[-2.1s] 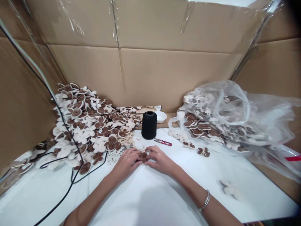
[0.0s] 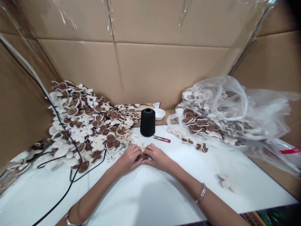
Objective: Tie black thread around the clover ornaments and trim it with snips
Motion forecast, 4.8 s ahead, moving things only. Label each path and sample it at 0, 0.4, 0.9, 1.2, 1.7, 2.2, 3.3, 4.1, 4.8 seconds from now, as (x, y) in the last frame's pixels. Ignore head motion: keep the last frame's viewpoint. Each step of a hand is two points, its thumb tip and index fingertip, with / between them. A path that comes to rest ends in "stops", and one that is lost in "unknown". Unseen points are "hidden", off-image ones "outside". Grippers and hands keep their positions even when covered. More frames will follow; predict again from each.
brown and white clover ornament: (143, 156) (143, 157) (142, 159) (140, 159) (142, 160) (142, 161) (144, 152) (138, 146) (139, 142)
left hand: (142, 158)/(144, 158) (141, 159)/(142, 157) (141, 159)/(141, 162) (140, 161)/(140, 161) (155, 119)/(160, 110) (164, 115)/(154, 111) (140, 140)/(138, 144) (137, 137)/(134, 136) (133, 138)/(133, 140)
right hand: (141, 163)/(144, 158) (144, 159)/(144, 159) (144, 160)/(143, 161) (143, 160)/(142, 161) (144, 162)/(145, 162) (144, 162)/(145, 162) (148, 158)/(149, 157) (142, 149)/(143, 151) (143, 144)/(141, 143)

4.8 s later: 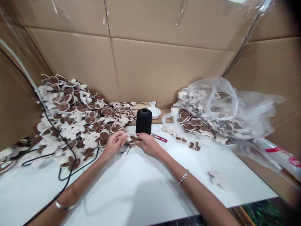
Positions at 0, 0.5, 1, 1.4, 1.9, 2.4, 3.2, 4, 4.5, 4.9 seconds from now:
brown and white clover ornament: (133, 140) (128, 139) (129, 138) (131, 136) (128, 141) (129, 145) (129, 141) (130, 143) stops
left hand: (127, 135)/(127, 138) (122, 151)/(123, 155) (121, 153)/(122, 157) (121, 154)/(122, 158) (124, 147)/(125, 148) (125, 135)/(128, 138) (126, 151)/(128, 154) (125, 150)/(127, 152) (126, 141)/(131, 143) (125, 150)/(129, 151)
right hand: (137, 142)/(135, 141) (132, 142)/(130, 142) (132, 139)/(130, 140) (133, 138)/(132, 138) (131, 144)/(131, 143) (132, 147)/(129, 148) (133, 144)/(132, 144) (133, 144)/(132, 146) (132, 147)/(131, 148) (133, 147)/(132, 147)

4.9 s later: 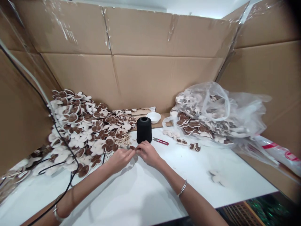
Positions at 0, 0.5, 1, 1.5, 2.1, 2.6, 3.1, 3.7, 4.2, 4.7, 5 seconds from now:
brown and white clover ornament: (134, 149) (132, 148) (138, 150) (135, 146) (134, 149) (139, 148) (135, 146) (133, 148) (131, 153) (138, 142) (137, 143)
left hand: (129, 155)/(133, 155) (131, 149)/(132, 152) (131, 153)/(134, 154) (134, 151)/(134, 156) (132, 147)/(135, 149) (131, 152)/(135, 154) (137, 155)/(135, 157) (136, 149)/(134, 152) (132, 144)/(134, 140) (136, 149)/(140, 147) (133, 149)/(136, 148)
right hand: (137, 151)/(136, 151) (136, 150)/(135, 150) (139, 151)/(139, 152) (137, 148)/(137, 150) (139, 150)/(137, 150) (140, 150)/(141, 151) (138, 148)/(138, 148) (137, 149)/(136, 150) (135, 154)/(133, 154) (141, 144)/(140, 145) (140, 145)/(139, 146)

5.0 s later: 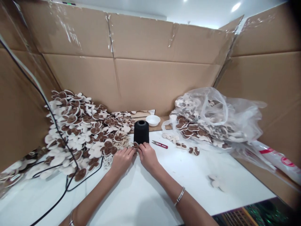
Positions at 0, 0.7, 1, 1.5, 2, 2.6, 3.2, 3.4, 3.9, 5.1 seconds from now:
brown and white clover ornament: (136, 146) (129, 158) (127, 157) (135, 146) (135, 148) (128, 158) (130, 156) (131, 156) (130, 156) (129, 151)
left hand: (133, 152)/(135, 151) (128, 151)/(131, 149) (125, 151)/(132, 147) (130, 153)/(135, 148) (131, 153)/(134, 153) (126, 150)/(130, 148) (131, 155)/(129, 151) (131, 152)/(128, 150) (130, 152)/(128, 148) (131, 156)/(131, 149)
right hand: (140, 149)/(138, 149) (133, 159)/(132, 161) (132, 158)/(130, 158) (138, 146)/(137, 146) (138, 148)/(137, 150) (133, 159)/(131, 161) (132, 154)/(133, 158) (133, 154)/(134, 156) (134, 153)/(133, 155) (134, 152)/(136, 155)

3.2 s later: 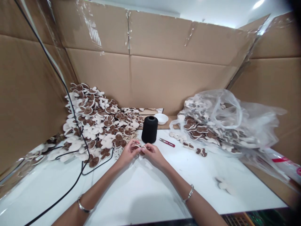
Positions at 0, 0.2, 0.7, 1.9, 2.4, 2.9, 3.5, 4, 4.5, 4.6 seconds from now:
brown and white clover ornament: (141, 150) (141, 150) (140, 150) (140, 145) (139, 147) (139, 150) (140, 151) (142, 153) (144, 157) (144, 157)
red thread snips: (167, 143) (167, 143) (167, 143) (167, 143) (167, 143) (167, 143) (167, 143) (165, 141) (161, 144) (157, 146)
left hand: (142, 149)/(139, 145) (142, 146)/(138, 144) (141, 146)/(138, 142) (142, 149)/(141, 144) (141, 147)/(140, 147) (141, 148)/(139, 152) (143, 151)/(140, 153) (145, 155)/(143, 154) (143, 158)/(147, 157) (143, 158)/(146, 157)
right hand: (143, 149)/(143, 152) (143, 148)/(144, 150) (144, 147)/(142, 150) (145, 147)/(146, 149) (144, 147)/(145, 151) (142, 140)/(139, 144) (146, 139)/(145, 143) (170, 147)/(167, 141) (165, 149)/(163, 149) (160, 150)/(160, 152)

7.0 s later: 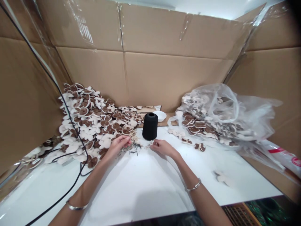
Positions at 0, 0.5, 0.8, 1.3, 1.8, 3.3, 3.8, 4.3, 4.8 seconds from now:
red thread snips: (154, 145) (158, 146) (161, 144) stops
brown and white clover ornament: (174, 132) (174, 132) (172, 132) (173, 131) (167, 135) (139, 145) (137, 148) stops
left hand: (130, 138)/(130, 139) (130, 138)/(129, 138) (131, 140)/(131, 140) (132, 142)/(132, 142) (133, 143)/(134, 143) (138, 148)/(139, 140) (140, 149)/(136, 148) (135, 146)/(135, 149) (134, 145)/(134, 150)
right hand: (151, 146)/(155, 149) (160, 141)/(158, 143) (174, 137)/(169, 131) (175, 133)/(173, 129) (172, 129)/(169, 127) (141, 149)/(141, 142) (140, 151)/(140, 150) (137, 151)/(139, 151) (138, 146)/(139, 153)

